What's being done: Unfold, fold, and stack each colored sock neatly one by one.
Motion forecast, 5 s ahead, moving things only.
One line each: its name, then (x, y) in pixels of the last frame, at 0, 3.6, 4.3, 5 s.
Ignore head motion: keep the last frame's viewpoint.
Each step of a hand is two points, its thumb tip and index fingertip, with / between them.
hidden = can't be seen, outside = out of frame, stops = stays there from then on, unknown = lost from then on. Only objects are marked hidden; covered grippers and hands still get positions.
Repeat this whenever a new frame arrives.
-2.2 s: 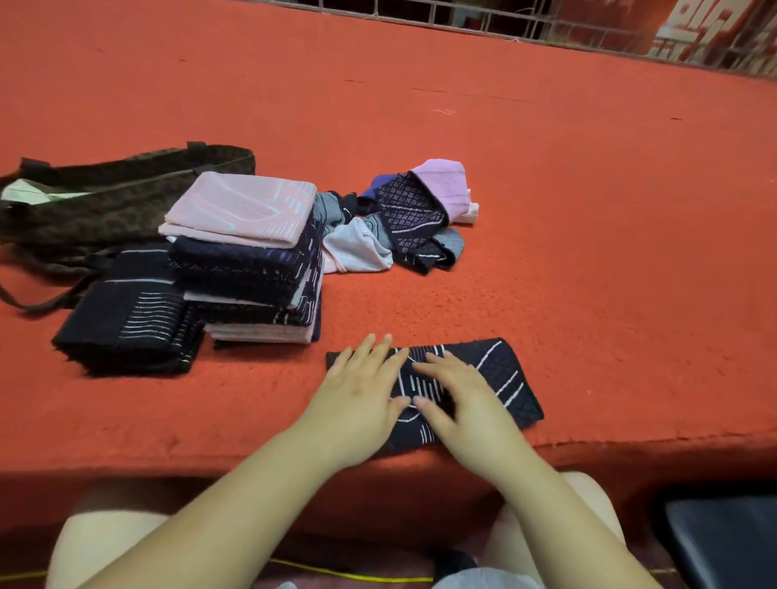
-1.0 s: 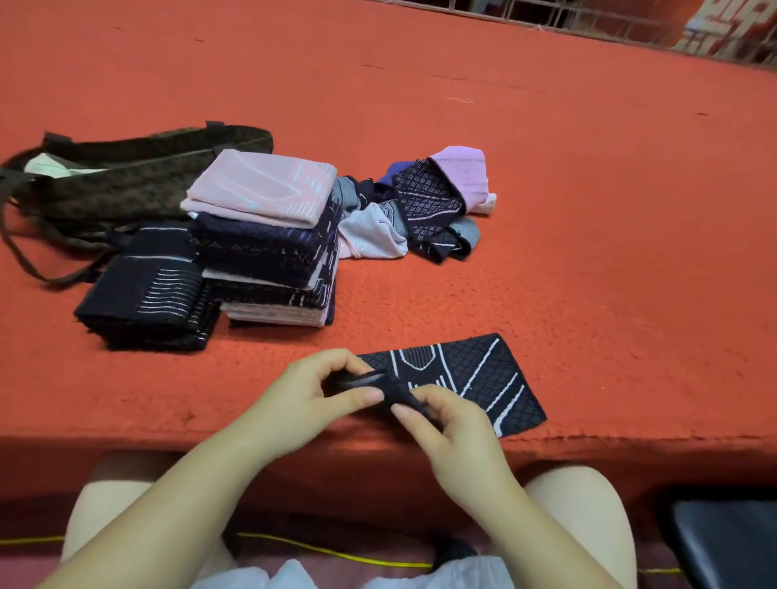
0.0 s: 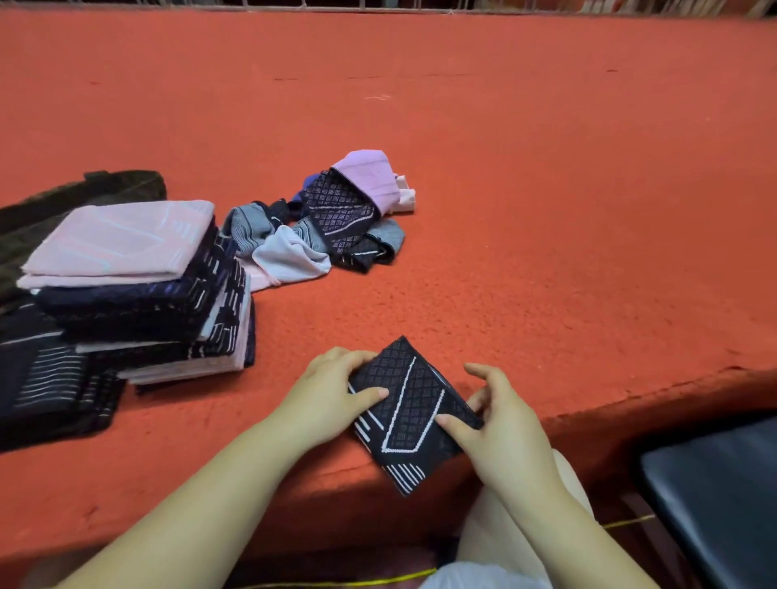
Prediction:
black sock with white line pattern: (410, 415) (310, 319) stops
black sock with white line pattern: (257, 222) hidden (249, 227) (241, 183)
left hand: (384, 387)/(382, 350) (256, 182)/(279, 180) (235, 196)/(213, 209) (225, 146)/(233, 144)
right hand: (436, 415)/(460, 362) (290, 233)/(294, 227) (264, 208)/(263, 197) (242, 179)/(251, 145)

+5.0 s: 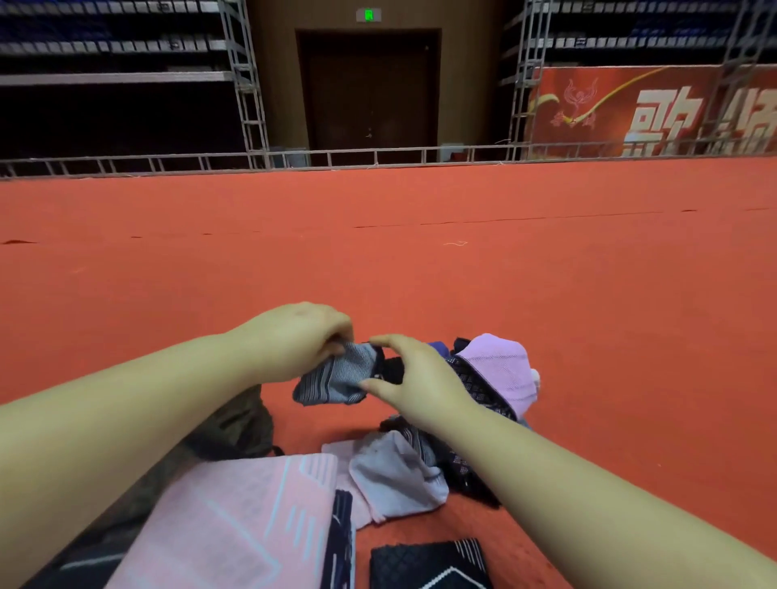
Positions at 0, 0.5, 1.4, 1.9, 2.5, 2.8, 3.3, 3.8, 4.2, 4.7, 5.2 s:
black sock with white line pattern: (347, 373) (498, 505) outside outside outside outside outside outside outside outside outside
left hand: (343, 343)/(349, 338) (434, 423)/(455, 438) outside outside outside outside outside outside outside outside outside
right hand: (357, 380)/(367, 335) (578, 498)/(590, 457) outside outside outside outside outside outside outside outside outside

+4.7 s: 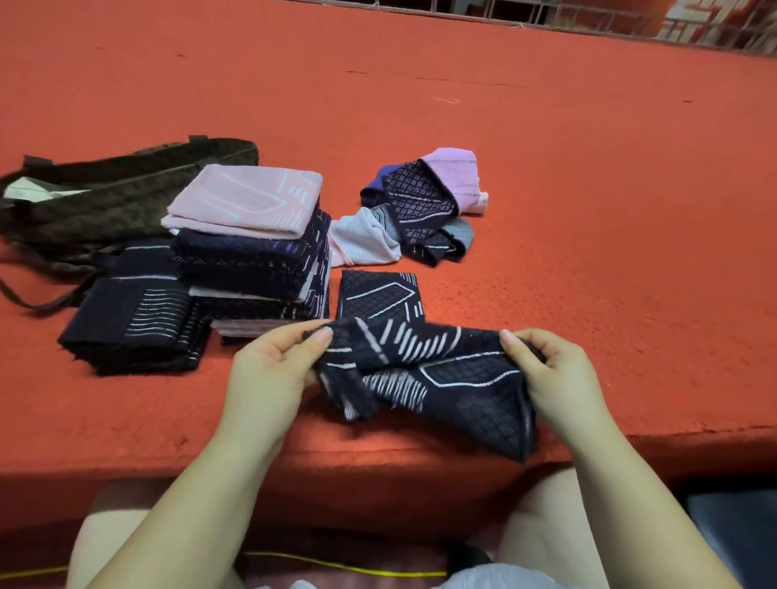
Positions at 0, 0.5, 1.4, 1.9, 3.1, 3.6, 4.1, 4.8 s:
black sock with white line pattern: (425, 374) (414, 398) (418, 406) (416, 399) (410, 407) (423, 401) (419, 414) (452, 421)
left hand: (329, 335)/(338, 322) (327, 348)/(324, 329) (310, 356)/(311, 357) (347, 353)/(328, 320) (362, 457)/(376, 405) (322, 455)/(332, 437) (366, 390)/(356, 380) (436, 398)/(425, 356)
right hand: (500, 332)/(493, 350) (476, 343)/(478, 335) (500, 353)/(508, 350) (476, 357)/(487, 329) (424, 412)/(440, 360) (333, 471)/(337, 429) (392, 422)/(398, 380) (485, 413)/(500, 383)

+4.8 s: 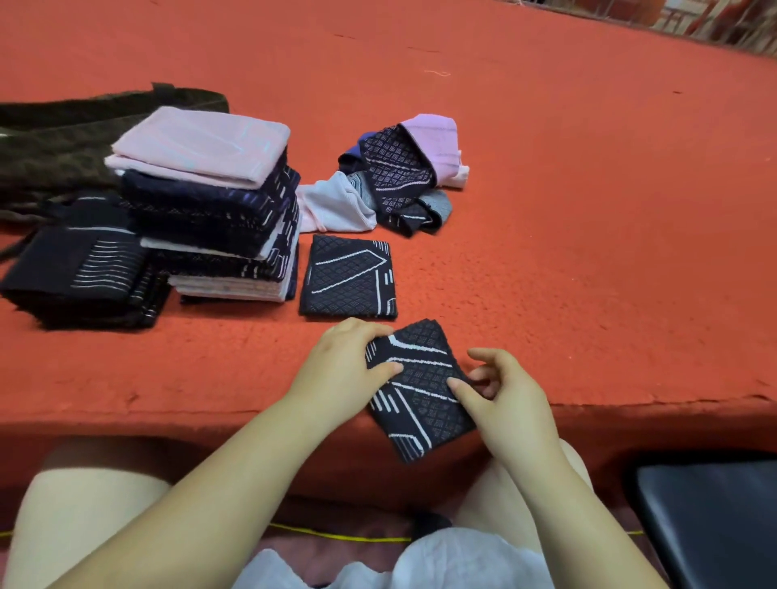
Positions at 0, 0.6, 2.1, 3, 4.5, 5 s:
black sock with white line pattern: (418, 389) (398, 383) (341, 232) (349, 255) stops
pink sock with light blue pattern: (335, 204) (335, 204) (335, 204) (317, 189) (442, 303) (415, 327)
left hand: (400, 362)/(392, 322) (396, 332)/(411, 340) (358, 259)/(343, 209) (359, 191)/(358, 174) (443, 247)/(449, 246) (412, 252)/(432, 265)
right hand: (447, 378)/(464, 350) (433, 359)/(441, 343) (365, 267)/(367, 237) (360, 212)/(358, 207) (459, 281)/(473, 262) (439, 278)/(433, 298)

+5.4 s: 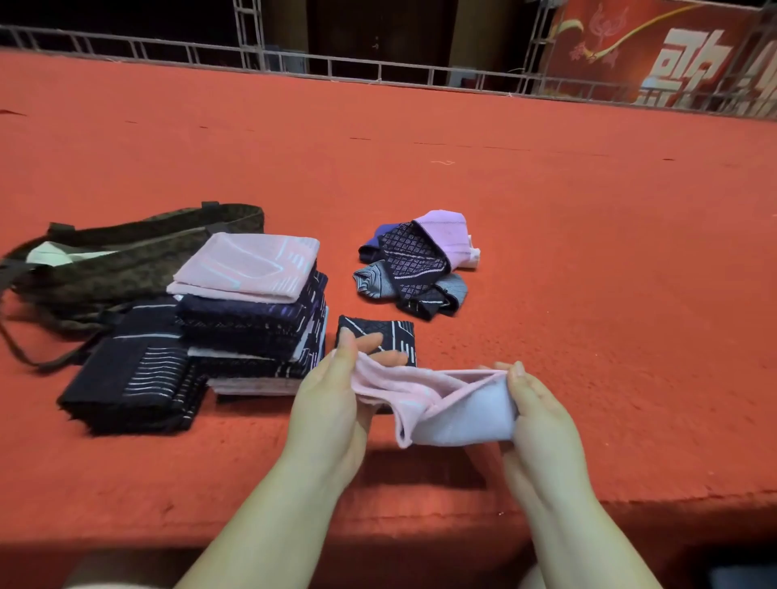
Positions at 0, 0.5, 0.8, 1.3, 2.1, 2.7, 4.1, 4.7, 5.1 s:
pink sock with light blue pattern: (435, 404) (428, 420) (425, 428) (409, 448) (394, 430) (389, 433) (374, 449) (380, 469) (379, 463)

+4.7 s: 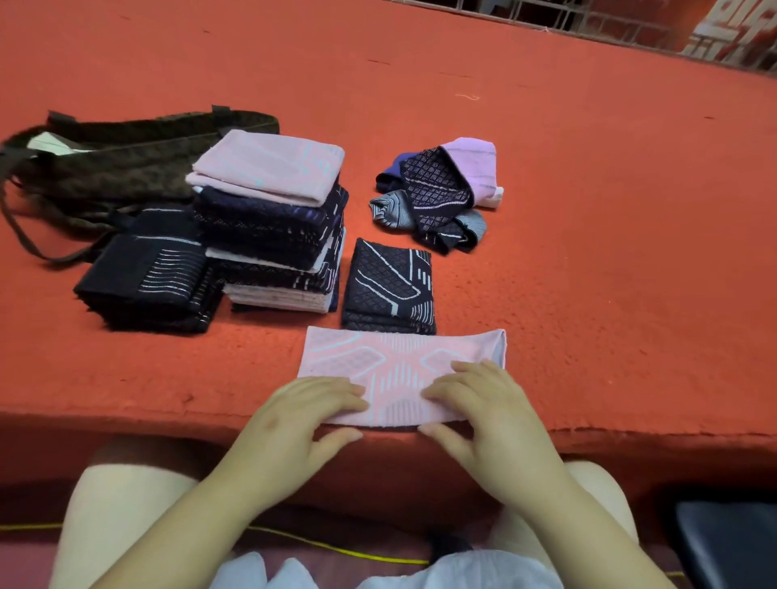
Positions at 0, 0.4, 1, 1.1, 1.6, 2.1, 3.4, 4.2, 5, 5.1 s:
pink sock with light blue pattern: (401, 376) (403, 366) (418, 384) (411, 383) (415, 384) (384, 387) (438, 426) (418, 293) (396, 270) (397, 264)
left hand: (365, 441)/(370, 419) (315, 361)/(327, 355) (360, 350)/(359, 321) (390, 396)/(386, 364) (328, 426)/(344, 381) (312, 389)/(319, 364) (463, 373)/(454, 371) (378, 306)/(379, 259) (397, 277)/(383, 223) (402, 265)/(395, 218)
right hand: (423, 428)/(427, 400) (499, 381)/(496, 384) (474, 343)/(484, 308) (412, 388)/(414, 340) (421, 404)/(436, 350) (372, 389)/(360, 411) (464, 401)/(479, 367) (455, 283)/(460, 282) (422, 257)/(427, 233) (417, 261)/(414, 232)

